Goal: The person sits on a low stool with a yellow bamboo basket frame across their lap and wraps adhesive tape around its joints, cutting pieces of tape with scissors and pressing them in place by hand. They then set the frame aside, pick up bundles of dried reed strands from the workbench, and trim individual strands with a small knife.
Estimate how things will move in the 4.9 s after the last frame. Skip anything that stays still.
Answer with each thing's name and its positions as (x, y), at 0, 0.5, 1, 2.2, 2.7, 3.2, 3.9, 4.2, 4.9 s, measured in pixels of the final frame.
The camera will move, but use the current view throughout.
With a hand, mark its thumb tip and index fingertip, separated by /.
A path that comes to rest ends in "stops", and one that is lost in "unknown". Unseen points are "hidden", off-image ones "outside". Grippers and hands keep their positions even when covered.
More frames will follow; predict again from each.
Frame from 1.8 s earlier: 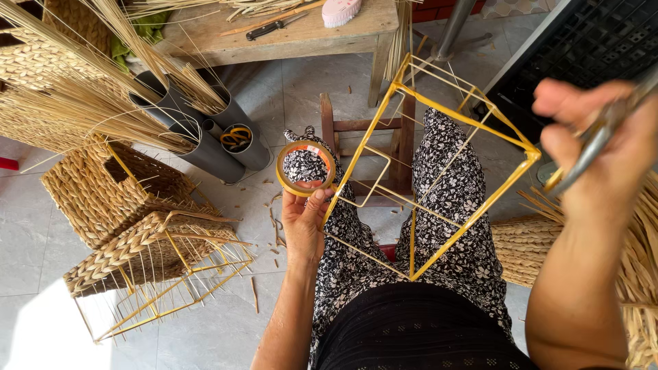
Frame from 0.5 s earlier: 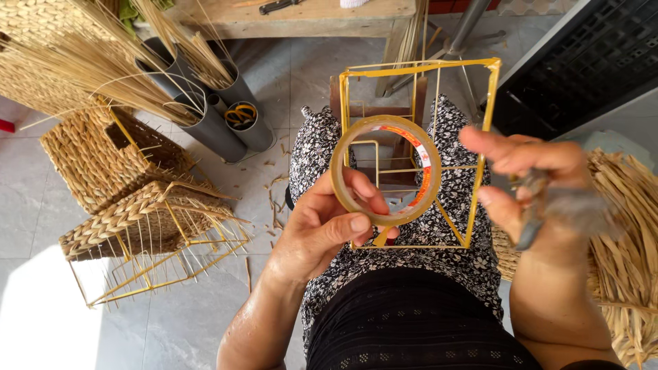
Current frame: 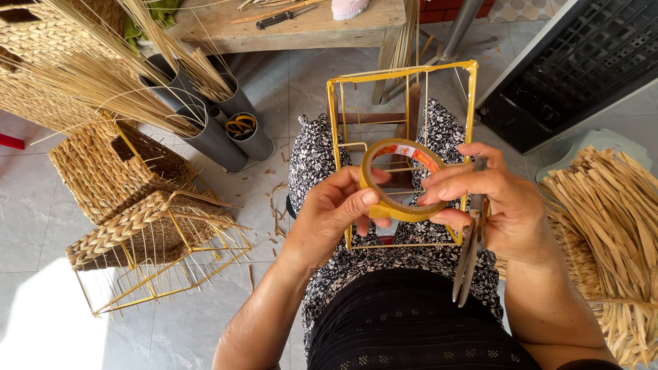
yellow rectangular basket frame: (403, 152) (403, 152) (403, 152) (418, 142) (414, 142) (410, 138) (412, 136) (428, 132) (431, 134)
roll of yellow adhesive tape: (404, 180) (417, 194) (463, 215) (468, 183) (536, 167) (491, 157) (498, 164) (503, 160) (516, 162)
large metal scissors: (474, 228) (467, 235) (503, 207) (492, 176) (571, 155) (521, 142) (534, 149) (542, 144) (561, 149)
left hand: (373, 192)/(383, 180) (379, 215)/(377, 201) (369, 198)/(368, 194) (381, 170)/(387, 160) (388, 163)/(386, 173) (385, 166)/(384, 171) (409, 171)/(427, 146) (425, 169)/(452, 129) (480, 164)/(470, 146)
right hand: (434, 221)/(449, 196) (439, 226)/(448, 202) (475, 233)/(475, 203) (477, 204)/(468, 170) (550, 184)/(560, 144) (502, 170)/(511, 145) (508, 170)/(518, 147) (513, 165)/(527, 143) (527, 169)/(548, 144)

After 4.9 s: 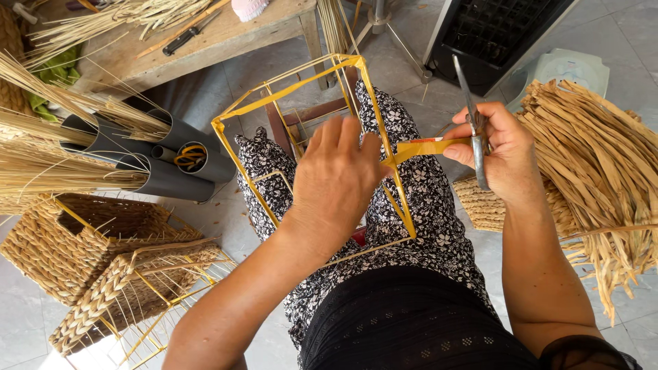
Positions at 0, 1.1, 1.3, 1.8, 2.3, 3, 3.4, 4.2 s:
yellow rectangular basket frame: (324, 154) (317, 160) (313, 159) (316, 168) (297, 170) (292, 153) (286, 110) (251, 125)
roll of yellow adhesive tape: (434, 146) (442, 140) (442, 140) (430, 13) (172, 170) (199, 234) (195, 239) (332, 220)
large metal scissors: (474, 121) (434, 216) (426, 205) (458, 167) (393, 155) (418, 185) (402, 89) (403, 190)
left hand: (382, 173)/(365, 157) (404, 144)/(414, 136) (404, 142)/(414, 135) (407, 65)/(409, 36) (202, 219)/(185, 203) (213, 270)/(204, 259) (208, 286)/(198, 269) (261, 237)/(246, 217)
right hand: (447, 151)/(460, 119) (415, 235)/(411, 205) (408, 222)/(402, 196) (428, 188)/(438, 170) (372, 162)/(381, 142) (387, 203)/(382, 187) (376, 116)/(369, 105) (365, 233)/(355, 183)

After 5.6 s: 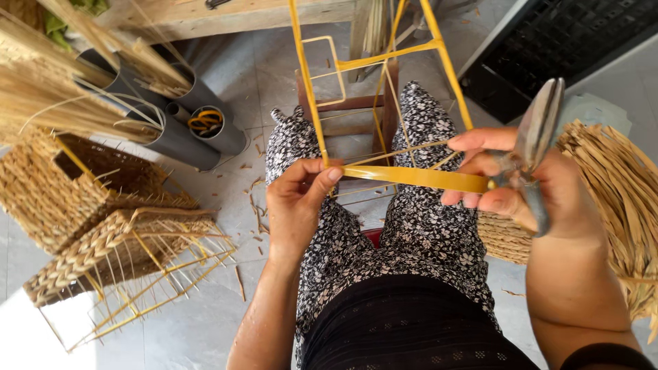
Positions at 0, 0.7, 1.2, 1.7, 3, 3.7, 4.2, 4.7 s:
yellow rectangular basket frame: (375, 92) (391, 85) (400, 84) (398, 83) (407, 73) (398, 74) (403, 75) (418, 78)
roll of yellow adhesive tape: (444, 180) (508, 127) (515, 132) (517, 131) (497, 145) (522, 122) (544, 129) (607, 55)
large metal scissors: (526, 159) (550, 110) (567, 110) (560, 108) (561, 125) (602, 172) (506, 205) (508, 176)
left hand: (335, 170)/(336, 163) (345, 163)/(346, 157) (375, 163)/(378, 142) (379, 160)/(370, 160) (500, 155)/(477, 134) (496, 142)/(502, 129) (505, 143)/(522, 128) (564, 84)/(576, 70)
right hand: (492, 201)/(465, 142) (507, 133)/(530, 93) (518, 129)/(542, 94) (516, 129)/(539, 93) (510, 144)/(533, 115) (539, 195)/(563, 158) (502, 230)/(468, 200) (481, 199)/(479, 191)

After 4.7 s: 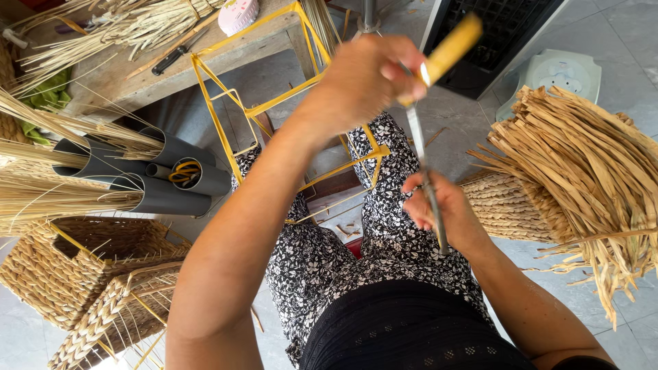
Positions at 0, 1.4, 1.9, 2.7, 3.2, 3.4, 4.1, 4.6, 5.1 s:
yellow rectangular basket frame: (290, 118) (286, 122) (238, 151) (282, 148) (297, 135) (300, 125) (267, 139) (267, 139) (273, 137)
roll of yellow adhesive tape: (444, 57) (221, 234) (209, 222) (257, 197) (195, 192) (207, 197) (327, 243) (318, 217) (311, 208)
large metal scissors: (426, 175) (383, 162) (313, 99) (390, 157) (397, 138) (394, 128) (373, 200) (340, 196) (344, 184)
left hand: (419, 90)/(426, 75) (230, 263)/(227, 255) (226, 243)/(223, 234) (258, 209)/(259, 201) (217, 206)/(212, 197) (225, 220)/(221, 213) (281, 265)/(278, 237) (255, 215)/(240, 204) (266, 212)/(260, 210)
right hand: (405, 202)/(405, 194) (360, 174)/(363, 159) (294, 126)/(285, 102) (375, 176)/(370, 159) (378, 158)/(380, 145) (371, 145)/(372, 133) (352, 244)/(339, 203) (320, 223)/(314, 194) (323, 211)/(317, 183)

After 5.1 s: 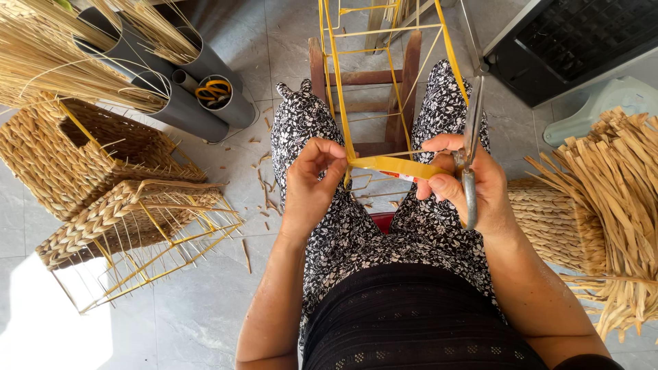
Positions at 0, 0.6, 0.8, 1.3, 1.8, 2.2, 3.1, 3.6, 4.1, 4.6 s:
yellow rectangular basket frame: (393, 74) (406, 75) (410, 77) (412, 77) (415, 73) (408, 74) (406, 72) (393, 76) (399, 72) (399, 70)
roll of yellow adhesive tape: (413, 170) (520, 138) (514, 140) (487, 142) (485, 145) (488, 147) (511, 142) (505, 131) (528, 137) (532, 138)
large metal scissors: (468, 154) (583, 114) (562, 122) (536, 127) (538, 126) (542, 128) (551, 134) (585, 181) (501, 218) (499, 205)
left hand: (346, 160)/(341, 156) (353, 152)/(345, 145) (353, 151)/(346, 145) (370, 161)/(374, 142) (376, 172)/(390, 137) (436, 153)/(438, 145) (499, 134)/(504, 128) (489, 128)/(488, 124) (492, 138)/(503, 132) (496, 136)/(509, 130)
right hand: (431, 178)/(429, 144) (537, 145)/(556, 99) (524, 149)/(544, 113) (503, 145)/(515, 118) (503, 145)/(512, 121) (504, 146)/(515, 123) (508, 151)/(537, 123) (526, 199)/(551, 170) (490, 237)/(474, 216) (481, 217)/(470, 197)

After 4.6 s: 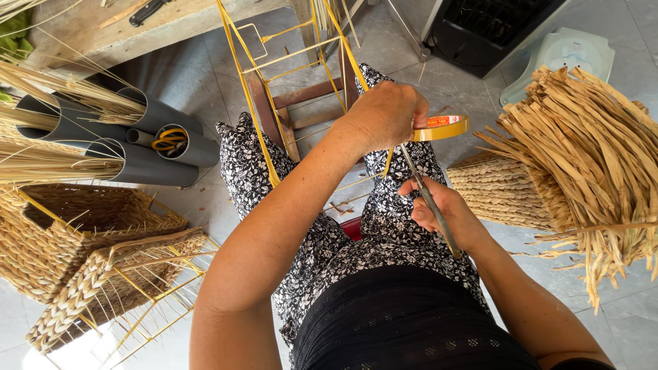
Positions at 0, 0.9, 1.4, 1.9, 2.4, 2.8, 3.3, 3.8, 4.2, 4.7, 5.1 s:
yellow rectangular basket frame: (300, 95) (295, 98) (302, 96) (306, 177) (324, 176) (307, 194) (300, 201) (319, 190) (325, 184) stops
roll of yellow adhesive tape: (438, 127) (210, 126) (182, 212) (171, 221) (181, 235) (360, 307) (362, 226) (368, 222) (506, 190) (440, 174) (435, 174)
large metal scissors: (427, 197) (381, 124) (407, 159) (429, 102) (453, 100) (472, 264) (454, 212) (458, 197) (560, 153) (497, 145) (497, 143)
left hand: (406, 133)/(416, 125) (229, 174)/(219, 161) (199, 245)/(192, 236) (192, 257)/(183, 246) (203, 280)/(190, 271) (303, 333)/(311, 318) (252, 216)/(240, 204) (278, 213)/(276, 204) (295, 202)/(279, 201) (298, 193)/(290, 186) (315, 219)/(327, 186)
right hand: (410, 214)/(402, 194) (375, 141)/(385, 127) (380, 166)/(383, 147) (384, 139)/(377, 116) (423, 125)/(417, 92) (403, 292)/(397, 233) (406, 249)/(402, 210) (415, 238)/(399, 195) (512, 185)/(508, 136) (461, 172)/(462, 138) (458, 171)/(458, 141)

